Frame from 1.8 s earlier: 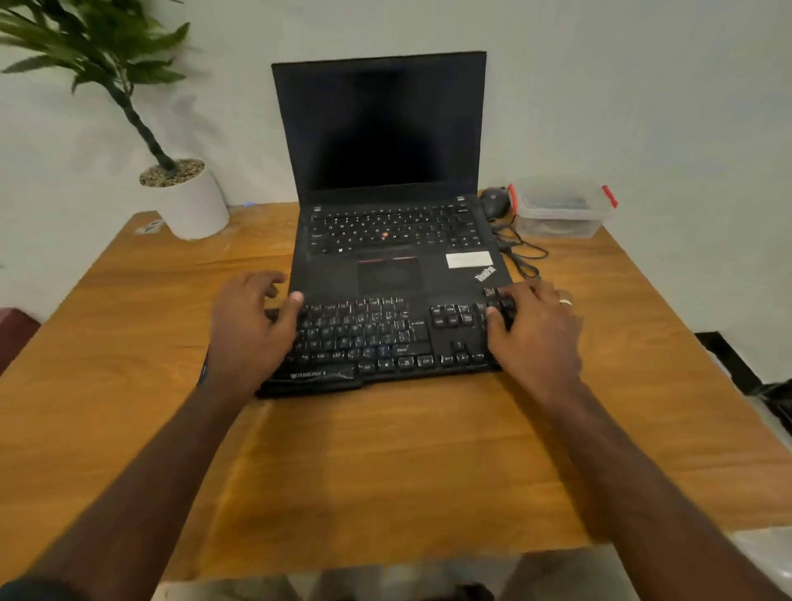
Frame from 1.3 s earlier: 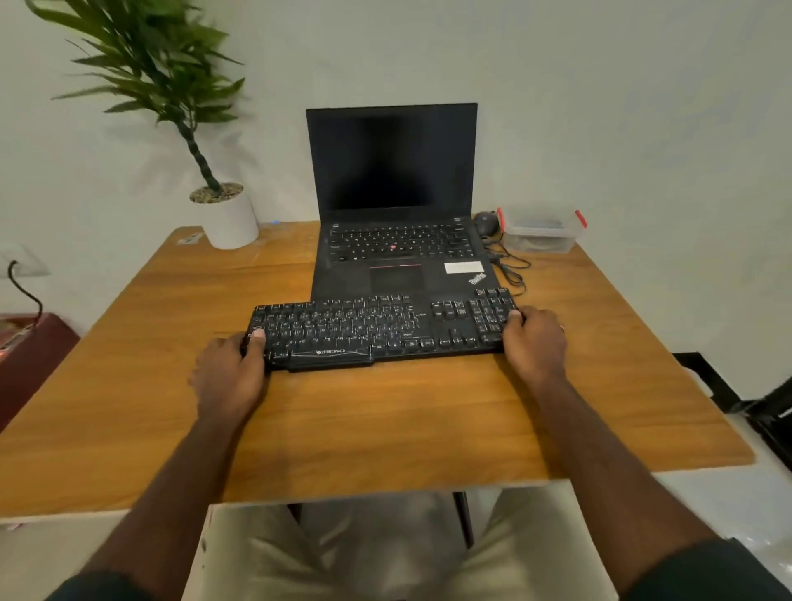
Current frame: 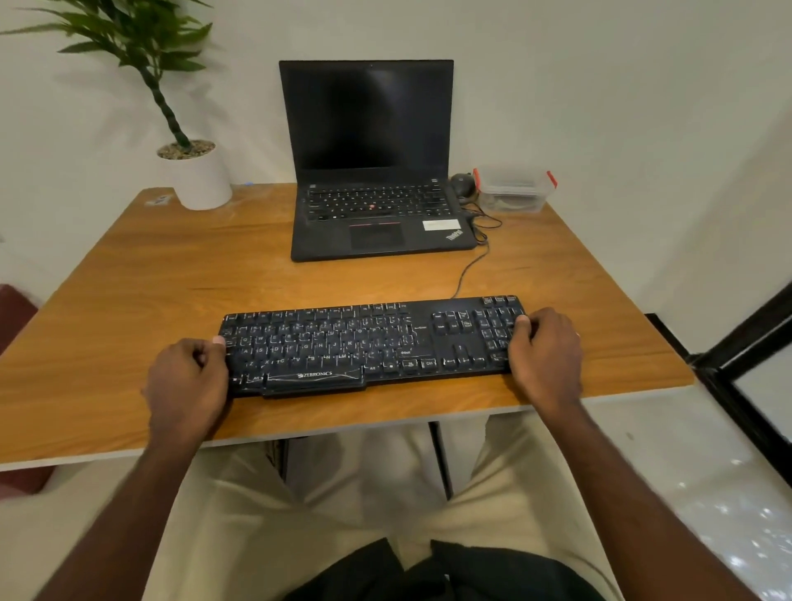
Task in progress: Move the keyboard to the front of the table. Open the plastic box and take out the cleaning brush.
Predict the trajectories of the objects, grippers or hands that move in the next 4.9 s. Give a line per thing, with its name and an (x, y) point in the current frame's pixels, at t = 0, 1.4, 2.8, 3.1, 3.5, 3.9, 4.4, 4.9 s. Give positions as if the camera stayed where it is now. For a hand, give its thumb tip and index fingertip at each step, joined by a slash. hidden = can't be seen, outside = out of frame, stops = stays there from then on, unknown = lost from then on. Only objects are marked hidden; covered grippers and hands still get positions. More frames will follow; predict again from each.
black keyboard: (374, 343) (393, 345) stops
clear plastic box with red latches: (512, 196) (512, 196) (544, 247) (517, 268) (514, 268) (515, 268) (510, 268) (519, 270)
clear plastic lid: (514, 181) (514, 181) (546, 231) (517, 252) (514, 253) (515, 253) (512, 252) (520, 250)
left hand: (214, 335)/(217, 374) (472, 189)/(472, 200) (513, 239)/(507, 242) (485, 233)/(477, 259) (476, 239)/(472, 259) (474, 242)/(472, 258) (463, 243)/(463, 246) (490, 283)/(478, 228)
right hand: (526, 318)/(530, 324) (563, 186)/(553, 193) (605, 221)/(599, 230) (572, 243)/(569, 255) (569, 240)/(561, 254) (584, 236)/(586, 229) (540, 243)/(545, 226) (547, 277)/(556, 226)

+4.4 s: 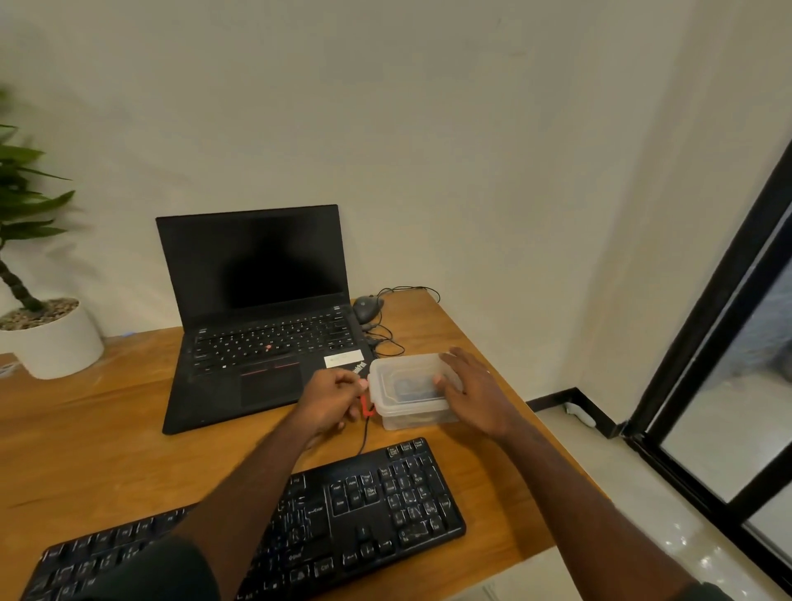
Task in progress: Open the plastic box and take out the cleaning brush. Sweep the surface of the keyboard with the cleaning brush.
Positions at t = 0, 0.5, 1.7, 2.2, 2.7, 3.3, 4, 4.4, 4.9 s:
clear plastic lid: (416, 382) (421, 383) (419, 332) (424, 345) stops
black cleaning brush: hidden hidden (424, 393) (424, 393) (415, 392) (395, 401) (370, 363) (225, 471) (187, 529)
left hand: (361, 385)/(363, 387) (391, 434)/(376, 365) (381, 337)/(381, 350) (377, 339)/(378, 349) (336, 362)/(336, 360) (239, 449)/(234, 440) (232, 467)/(225, 460) (60, 567)/(60, 525) (44, 581)/(66, 531)
right hand: (437, 376)/(441, 354) (449, 415)/(449, 357) (458, 326)/(460, 324) (455, 329)/(460, 322) (422, 401)/(403, 377) (393, 409)/(396, 409) (385, 344)/(352, 356) (243, 455)/(201, 466) (163, 554)/(188, 506)

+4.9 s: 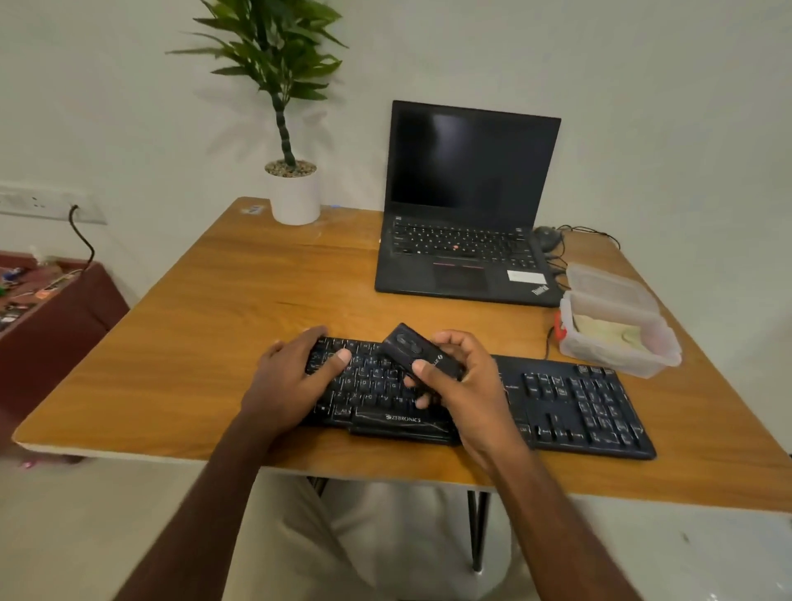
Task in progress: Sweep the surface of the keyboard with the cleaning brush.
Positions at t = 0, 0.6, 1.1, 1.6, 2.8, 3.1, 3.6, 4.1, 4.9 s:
black keyboard: (452, 397) (452, 397) (452, 397) (452, 397) (458, 391) (464, 397) (465, 394) stops
black cleaning brush: (421, 357) (459, 343) (443, 338) (425, 321) (341, 290) (331, 308) (345, 293) (384, 308) (389, 310)
left hand: (343, 349)/(331, 328) (329, 340)/(326, 333) (349, 350)/(331, 326) (356, 366)/(324, 332) stops
right hand: (414, 365)/(431, 339) (443, 350)/(446, 324) (432, 335)/(430, 324) (410, 336)/(429, 318) (326, 303)/(340, 263) (315, 316)/(316, 278) (328, 301)/(337, 264) (370, 315)/(375, 279) (372, 323)/(378, 285)

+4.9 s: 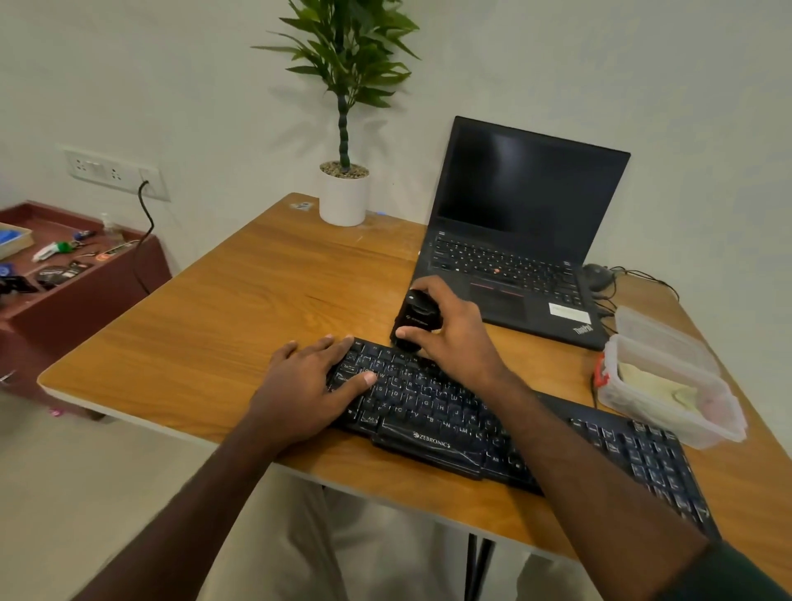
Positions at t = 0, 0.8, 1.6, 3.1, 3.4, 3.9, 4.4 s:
black cleaning brush: (417, 321) (438, 326) (450, 325) (504, 337) (476, 338) (513, 341) (493, 343)
right hand: (398, 332)/(410, 293) (425, 334)/(430, 295) (436, 333)/(436, 287) (486, 344)/(498, 300) (461, 345)/(475, 305) (496, 349)/(509, 305) (478, 350)/(484, 304)

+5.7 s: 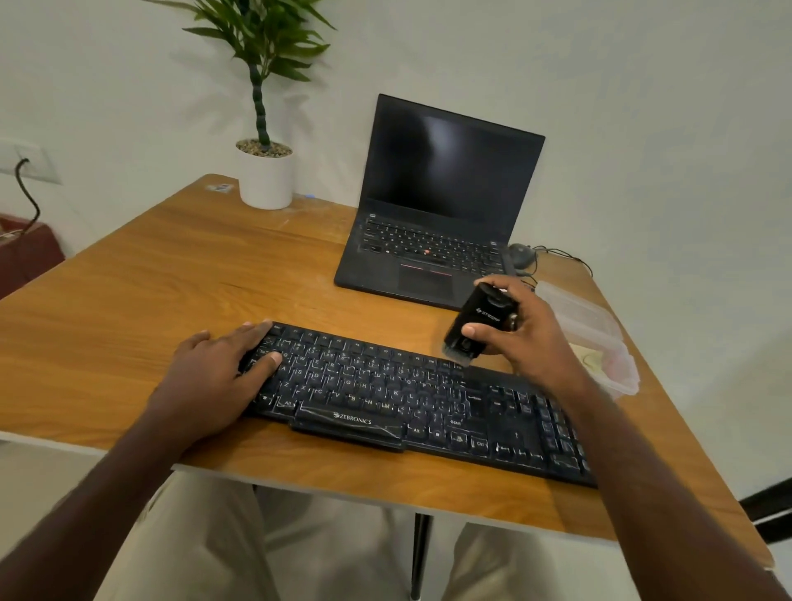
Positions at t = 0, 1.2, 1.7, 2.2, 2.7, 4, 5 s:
black keyboard: (418, 399) (419, 399) (419, 397) (421, 401) (419, 400) (432, 399) (355, 383)
black cleaning brush: (480, 322) (477, 315) (442, 318) (438, 325) (492, 326) (517, 333) (527, 331)
left hand: (277, 355)/(270, 319) (279, 356)/(271, 321) (277, 356)/(273, 320) (277, 354)/(271, 321) (279, 353)/(270, 322) (472, 415)/(447, 331) (430, 449)/(427, 338)
right hand: (466, 330)/(476, 288) (463, 323)/(475, 283) (430, 327)/(442, 286) (423, 331)/(438, 292) (475, 336)/(488, 295) (500, 336)/(517, 296) (509, 336)/(527, 300)

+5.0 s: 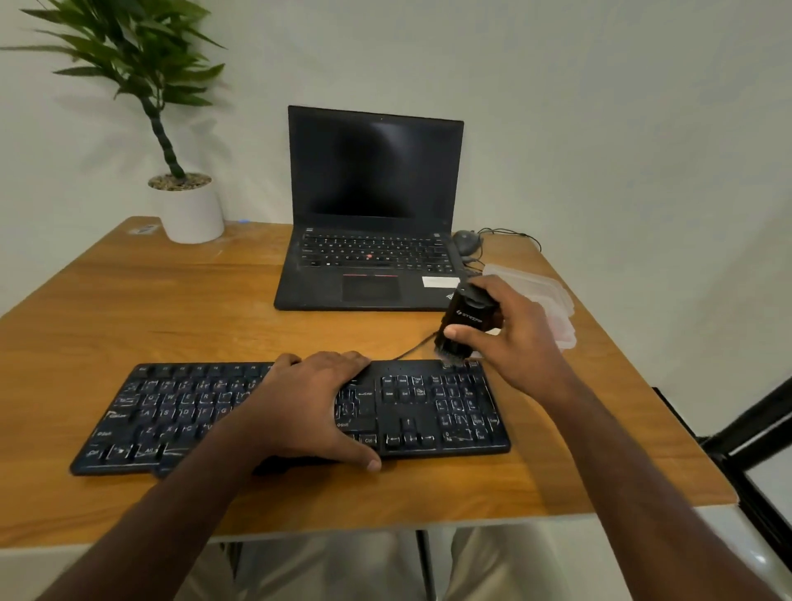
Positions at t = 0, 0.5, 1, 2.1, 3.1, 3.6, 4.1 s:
black cleaning brush: (465, 322) (467, 332) (459, 335) (458, 333) (457, 337) (456, 330) (437, 323)
right hand: (448, 331)/(460, 292) (454, 339)/(465, 302) (443, 344)/(451, 305) (440, 344)/(447, 303) (445, 350)/(453, 312) (443, 340)/(453, 303) (426, 332)/(437, 293)

